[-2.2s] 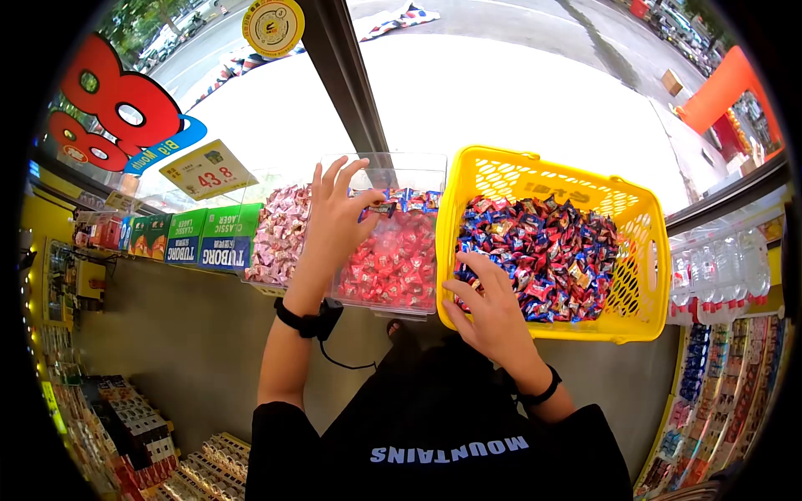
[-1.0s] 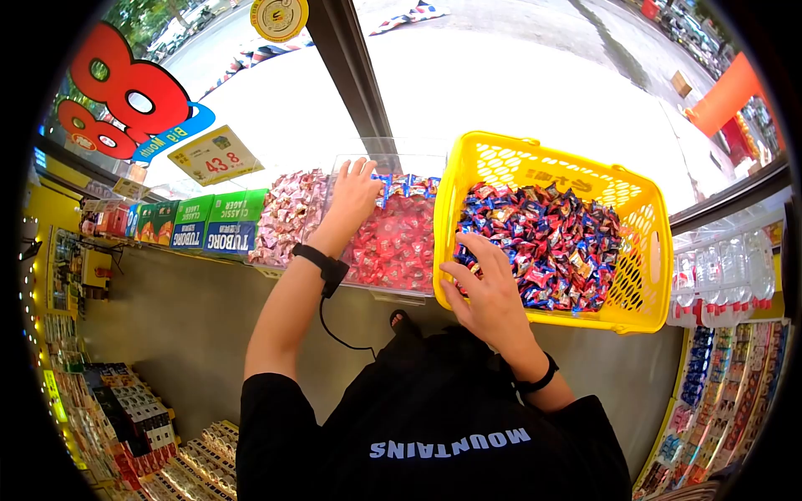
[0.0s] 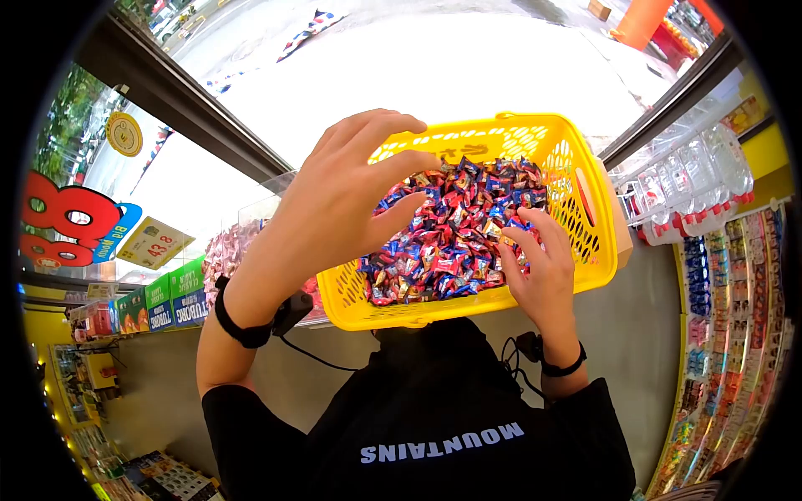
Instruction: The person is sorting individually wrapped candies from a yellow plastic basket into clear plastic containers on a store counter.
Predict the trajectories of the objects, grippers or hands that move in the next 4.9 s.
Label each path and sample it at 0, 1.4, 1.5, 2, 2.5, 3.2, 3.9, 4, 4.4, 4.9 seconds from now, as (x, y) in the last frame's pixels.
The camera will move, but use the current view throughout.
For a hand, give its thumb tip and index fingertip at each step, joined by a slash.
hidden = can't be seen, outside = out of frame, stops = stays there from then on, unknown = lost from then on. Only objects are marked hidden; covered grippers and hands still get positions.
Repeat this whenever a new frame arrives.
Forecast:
blue and red wrapped candy: hidden (464, 264) (441, 272) (350, 287) (322, 284) (305, 234) hidden hidden hidden hidden
left hand: (414, 198)/(430, 166) (450, 274)/(449, 265) (422, 284)/(420, 275) (326, 296)/(318, 286) (309, 295)/(300, 280) (298, 237)/(292, 233) (316, 278)/(310, 240) (316, 278)/(311, 240) (305, 274)/(307, 241) (301, 274)/(308, 241)
right hand: (504, 248)/(509, 233) (472, 275)/(477, 253) (449, 282)/(450, 260) (351, 291)/(351, 278) (333, 293)/(326, 282) stops

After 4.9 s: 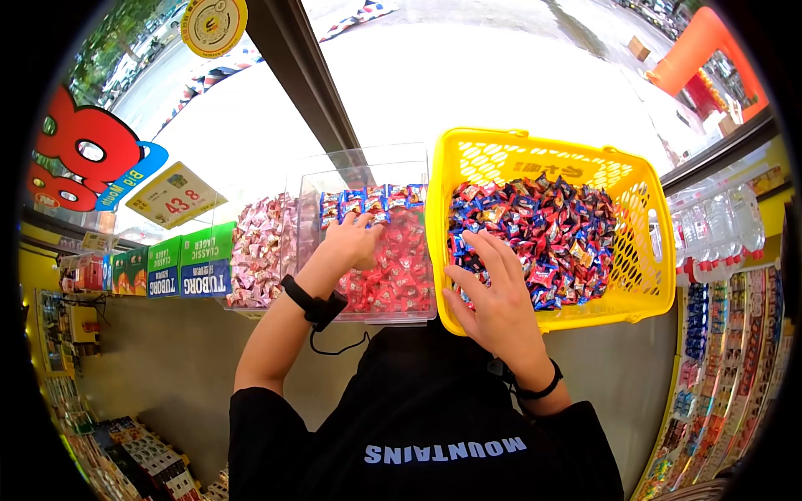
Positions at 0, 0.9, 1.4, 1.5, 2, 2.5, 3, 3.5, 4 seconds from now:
blue and red wrapped candy: hidden hidden hidden hidden hidden (576, 211) (509, 270) (436, 237) (403, 217)
left hand: (367, 263)/(378, 228) (455, 266)/(469, 230) (548, 249)/(562, 214) (555, 248)/(564, 217) (544, 240)/(538, 226) (565, 244)/(563, 239) (485, 284)/(485, 275) (418, 245)/(418, 232) (396, 225)/(395, 215)
right hand: (451, 292)/(453, 272) (512, 315)/(519, 289) (718, 399)/(764, 345) (729, 386)/(769, 331) (739, 385)/(776, 331) (623, 266)/(649, 223) (507, 288)/(519, 267) (491, 272)/(493, 255) (502, 285)/(504, 266)

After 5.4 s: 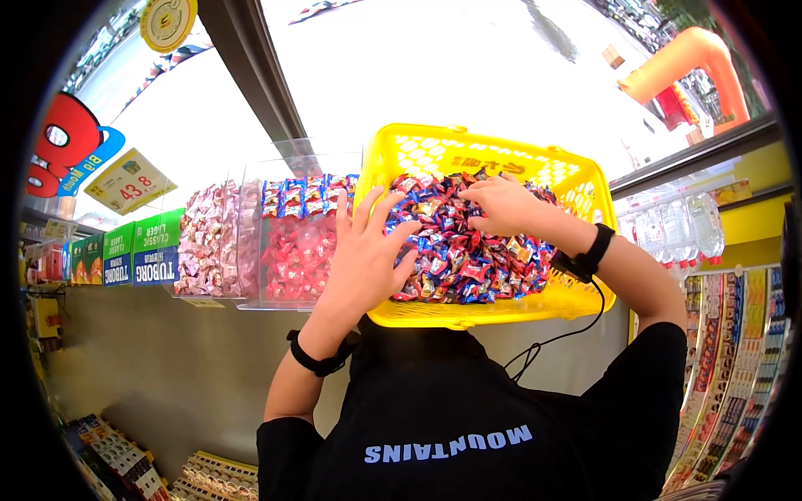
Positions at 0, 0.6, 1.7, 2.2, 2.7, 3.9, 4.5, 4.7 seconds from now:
blue and red wrapped candy: hidden hidden (415, 295) (401, 287) (348, 215) (349, 214) (354, 209) (355, 206)
left hand: (410, 253)/(414, 232) (414, 260)/(410, 239) (407, 306)/(418, 282) (382, 296)/(384, 277) (347, 226)/(332, 206) (327, 251)/(340, 229) (335, 250)/(348, 224) (340, 246)/(350, 219)
right hand: (474, 224)/(461, 203) (443, 293)/(422, 249) (435, 294)/(431, 286) (430, 292)/(429, 283) (437, 273)/(438, 263) stops

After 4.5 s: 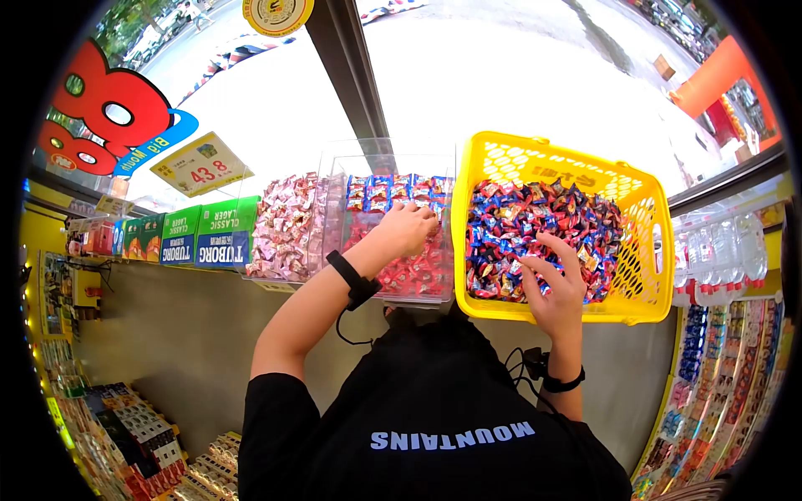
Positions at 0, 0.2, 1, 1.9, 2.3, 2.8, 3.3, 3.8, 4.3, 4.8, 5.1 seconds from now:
blue and red wrapped candy: hidden hidden hidden hidden (446, 274) (424, 300) (401, 244) hidden hidden hidden hidden
left hand: (417, 247)/(431, 223) (422, 243)/(433, 218) (391, 264)/(385, 244) (389, 265)/(383, 247) (396, 276)/(394, 250) (419, 310)/(425, 282) (408, 249)/(405, 233) (373, 209)/(372, 204) (357, 199)/(355, 199) (352, 199)/(350, 199) (369, 203)/(368, 193)
right hand: (525, 270)/(528, 259) (525, 270)/(528, 259) (530, 265)/(527, 246) (502, 228)/(503, 222) (470, 286)/(466, 282) (444, 306)/(441, 306) (467, 289)/(458, 282) (476, 295)/(468, 287) (478, 296)/(473, 286) (482, 292)/(474, 281) (484, 285)/(476, 273)

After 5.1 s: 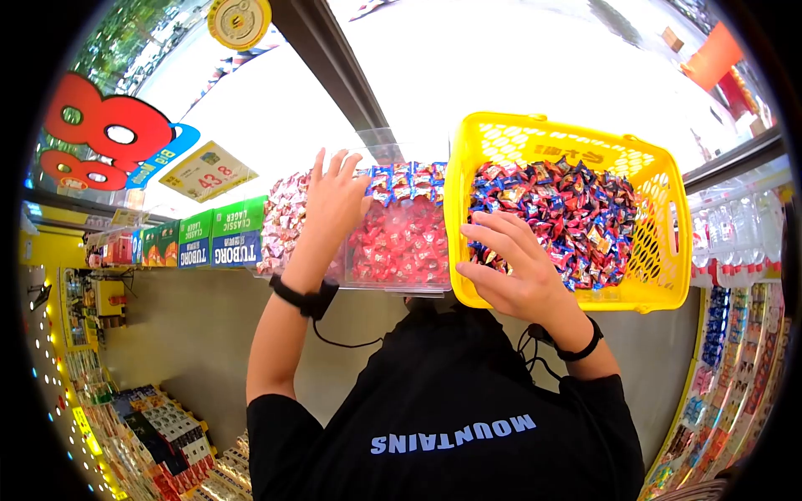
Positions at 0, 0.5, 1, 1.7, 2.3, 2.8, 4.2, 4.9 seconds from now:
blue and red wrapped candy: hidden hidden hidden hidden hidden hidden (586, 294) (452, 281)
left hand: (365, 195)/(363, 186) (472, 239)/(473, 192) (504, 266)/(515, 204) (500, 257)/(510, 203) (594, 213)/(589, 178) (573, 225)/(578, 195) (579, 307)/(584, 274) (444, 290)/(441, 271)
right hand: (477, 275)/(465, 264) (492, 260)/(487, 231) (544, 257)/(564, 223) (557, 274)/(572, 241) (630, 263)/(636, 238) (625, 267)/(630, 243) (598, 292)/(595, 284) (485, 277)/(473, 264)

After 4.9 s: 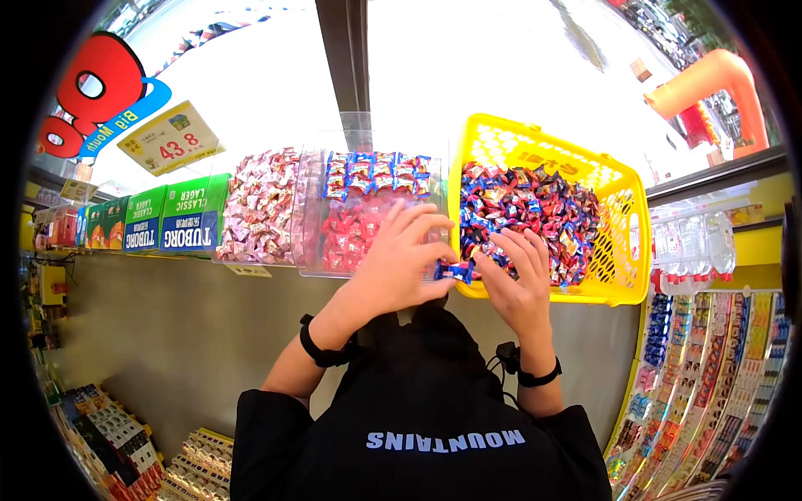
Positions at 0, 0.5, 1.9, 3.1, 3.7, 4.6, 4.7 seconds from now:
blue and red wrapped candy: (456, 271) (367, 209) hidden hidden hidden hidden hidden
left hand: (446, 279)/(446, 259) (357, 212)/(362, 201) (494, 198)/(511, 180) (522, 256)/(533, 244) (524, 250)/(534, 242) (592, 269)/(610, 256) (593, 270)/(614, 251)
right hand: (487, 268)/(479, 254) (498, 273)/(497, 261) (552, 252)/(558, 240) (603, 255)/(614, 248) (603, 255)/(613, 251) (603, 269)/(614, 265) (598, 270)/(612, 264)

